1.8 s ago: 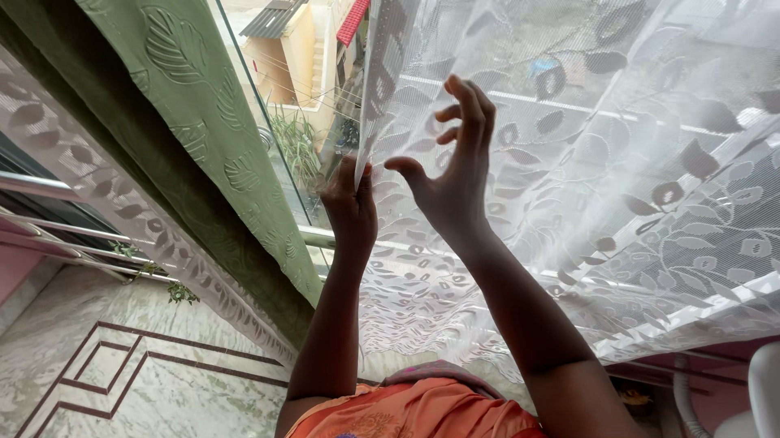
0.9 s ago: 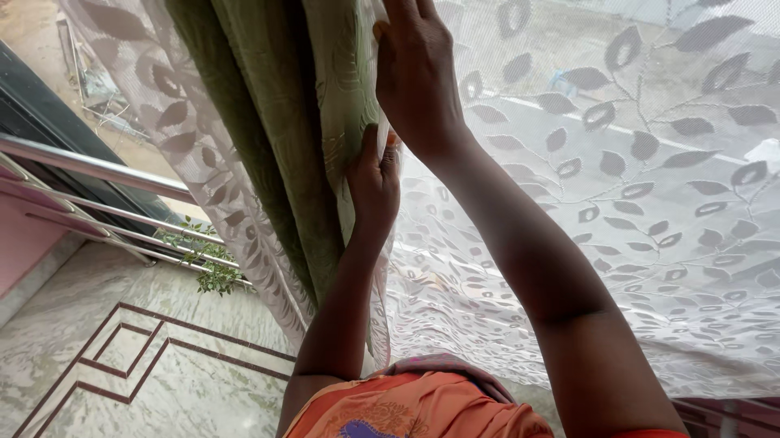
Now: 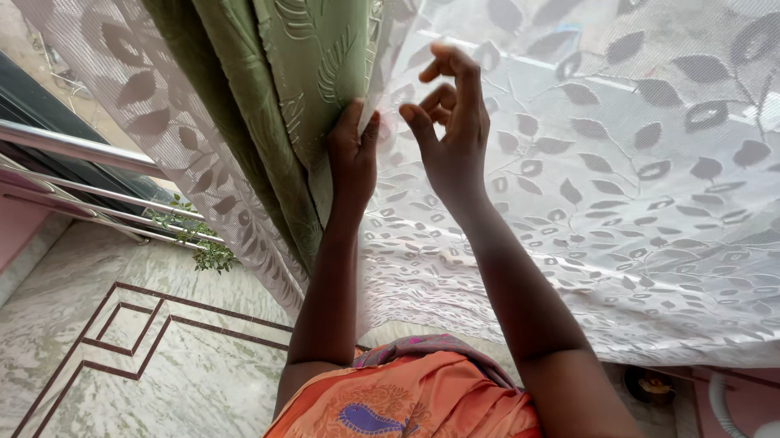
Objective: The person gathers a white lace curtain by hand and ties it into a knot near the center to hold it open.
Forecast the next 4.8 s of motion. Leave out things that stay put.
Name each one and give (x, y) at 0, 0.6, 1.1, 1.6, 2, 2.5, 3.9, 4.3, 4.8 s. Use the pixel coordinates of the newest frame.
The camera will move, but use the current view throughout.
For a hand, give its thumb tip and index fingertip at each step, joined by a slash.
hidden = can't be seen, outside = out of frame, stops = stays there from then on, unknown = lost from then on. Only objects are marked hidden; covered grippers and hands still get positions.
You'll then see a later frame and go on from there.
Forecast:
white lace curtain: (548, 176) (578, 181) (588, 174) (585, 173) (582, 176) (564, 183) stops
left hand: (376, 113)/(378, 109) (391, 126)/(398, 130) (391, 127)/(394, 134) (383, 131)/(389, 137) (393, 142)/(390, 139) (393, 163)/(392, 144) (393, 153)/(393, 153) (410, 169)/(405, 162) (412, 175)/(412, 155)
right hand: (393, 106)/(436, 50) (402, 150)/(414, 122) (410, 163)/(421, 135) (458, 178)/(471, 156) (515, 181)/(530, 166) (452, 189)/(463, 169) (450, 195)/(452, 189) (446, 195)/(448, 190) (442, 194)/(454, 170)

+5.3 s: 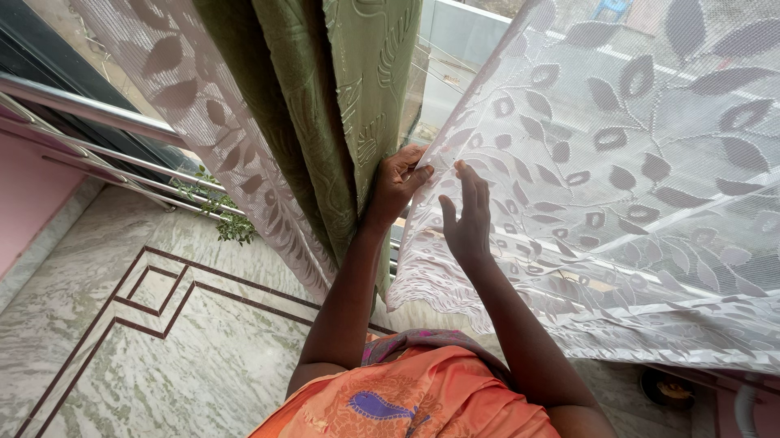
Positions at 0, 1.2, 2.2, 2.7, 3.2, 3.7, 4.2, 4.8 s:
white lace curtain: (585, 183) (591, 190) (596, 193) (594, 195) (592, 192) (613, 187) (577, 165) (585, 176)
left hand: (431, 168)/(439, 152) (434, 167)/(444, 161) (433, 165)/(442, 164) (431, 171)/(434, 164) (412, 162)/(416, 154) (471, 207)/(443, 169) (411, 180)/(411, 174) (441, 195)/(438, 198)
right hand: (442, 198)/(462, 163) (443, 196)/(457, 160) (447, 195)/(463, 164) (465, 203)/(468, 189) (578, 218)/(633, 211) (520, 213)/(561, 183) (480, 222)/(503, 193) (469, 229)/(492, 194)

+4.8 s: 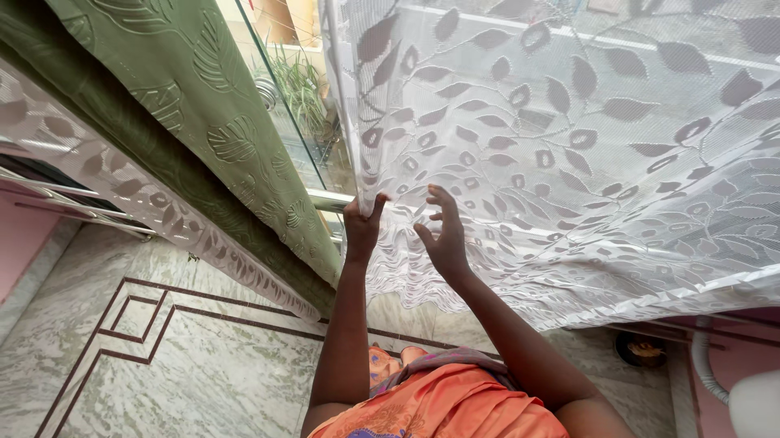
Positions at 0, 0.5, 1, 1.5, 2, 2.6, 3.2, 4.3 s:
white lace curtain: (518, 158) (518, 147) (520, 152) (520, 146) (528, 155) (533, 153) (524, 148) (529, 146)
left hand: (385, 197)/(384, 200) (377, 206)/(369, 197) (379, 198)/(381, 200) (393, 208)/(384, 198) (392, 200)/(397, 208) (422, 214)/(415, 213) (407, 198)/(403, 211) (446, 217)/(443, 203)
right hand: (415, 227)/(429, 190) (442, 215)/(462, 187) (414, 232)/(421, 202) (443, 221)/(458, 191) (433, 229)/(449, 200) (426, 236)/(439, 202) (475, 222)/(505, 191) (461, 224)/(488, 196)

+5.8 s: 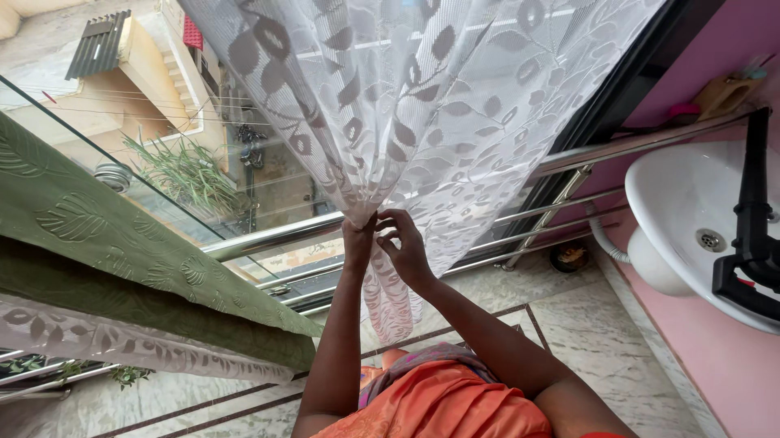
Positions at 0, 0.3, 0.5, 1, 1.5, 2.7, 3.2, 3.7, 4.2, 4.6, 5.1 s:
white lace curtain: (414, 122) (420, 125) (412, 122) (411, 117) (413, 108) (412, 115) (416, 119) (433, 123) (460, 133) (465, 132) (471, 126)
left hand: (376, 210)/(377, 210) (391, 218)/(386, 209) (376, 214)/(376, 209) (400, 227)/(390, 209) (401, 207)/(403, 204) (420, 207)/(417, 196) (420, 202)/(412, 193) (411, 216)/(400, 203) (419, 210)/(400, 193) (400, 213)/(380, 197) (378, 206)/(360, 199)
right hand: (380, 240)/(382, 213) (397, 228)/(407, 199) (386, 238)/(386, 212) (431, 218)/(443, 190) (438, 210)/(448, 181) (437, 209)/(431, 187) (446, 198)/(444, 185) (511, 185)/(503, 179) (567, 150)/(563, 138) (594, 132)/(593, 120) (610, 143)/(630, 129)

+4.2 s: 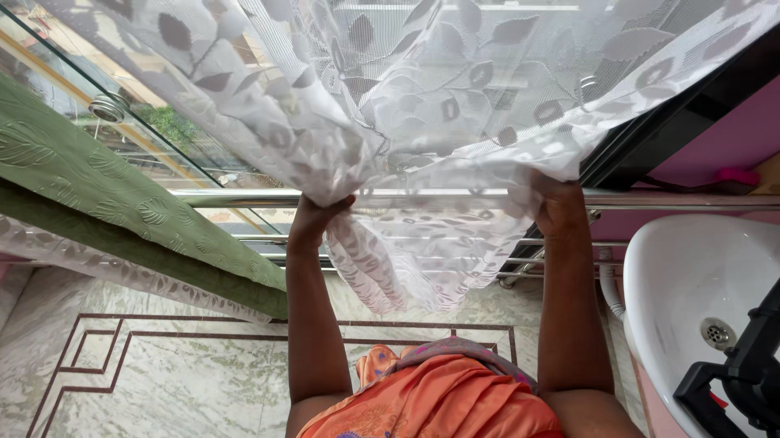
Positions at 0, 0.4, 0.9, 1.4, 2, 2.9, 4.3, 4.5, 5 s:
white lace curtain: (414, 128) (420, 128) (433, 122) (419, 115) (382, 106) (395, 90) (407, 67) (415, 63) (438, 60)
left hand: (349, 202)/(339, 179) (331, 200)/(318, 177) (313, 187)/(299, 174) (312, 182)/(294, 170) (302, 181)/(300, 176) (378, 186)/(376, 170) (369, 161)/(363, 147) (378, 159)/(373, 147) (402, 156)/(393, 139)
right hand: (530, 175)/(533, 160) (565, 161)/(571, 147) (588, 178)/(619, 166) (611, 151)/(601, 150) (503, 152)/(537, 147) (432, 171)/(426, 166) (491, 139)/(490, 141) (483, 138)/(496, 130) outside

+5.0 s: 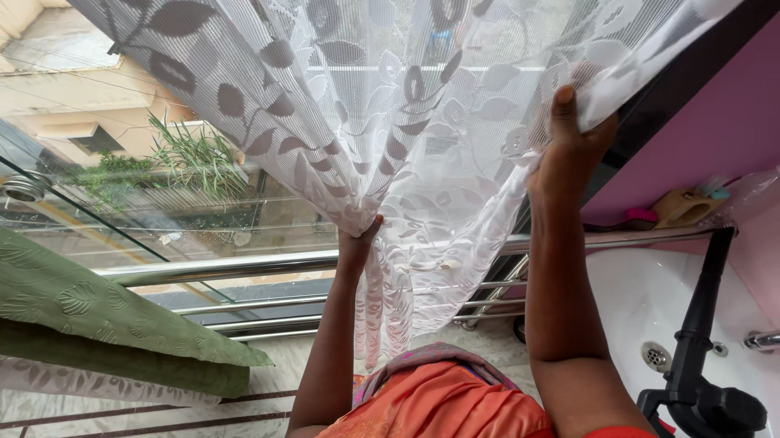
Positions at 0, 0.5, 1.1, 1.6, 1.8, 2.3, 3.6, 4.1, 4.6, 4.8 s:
white lace curtain: (414, 140) (426, 127) (478, 134) (468, 135) (441, 138) (421, 143) (366, 157) (408, 163) (423, 174) (415, 183)
left hand: (381, 219)/(369, 203) (393, 222)/(381, 204) (425, 213)/(416, 201) (405, 213)/(396, 203) (404, 214)/(392, 203) (387, 211)/(375, 202) (335, 233)/(336, 235) (321, 232)/(324, 235) (323, 237)/(321, 239) (322, 240)/(319, 240)
right hand: (566, 89)/(587, 75) (622, 74)/(617, 73) (773, 59)/(769, 48) (607, 123)/(670, 95) (562, 139)/(591, 124) (496, 198)/(507, 165) (444, 214)/(454, 196) (548, 176)/(576, 158) (640, 182)/(661, 179) (637, 190)/(648, 194)

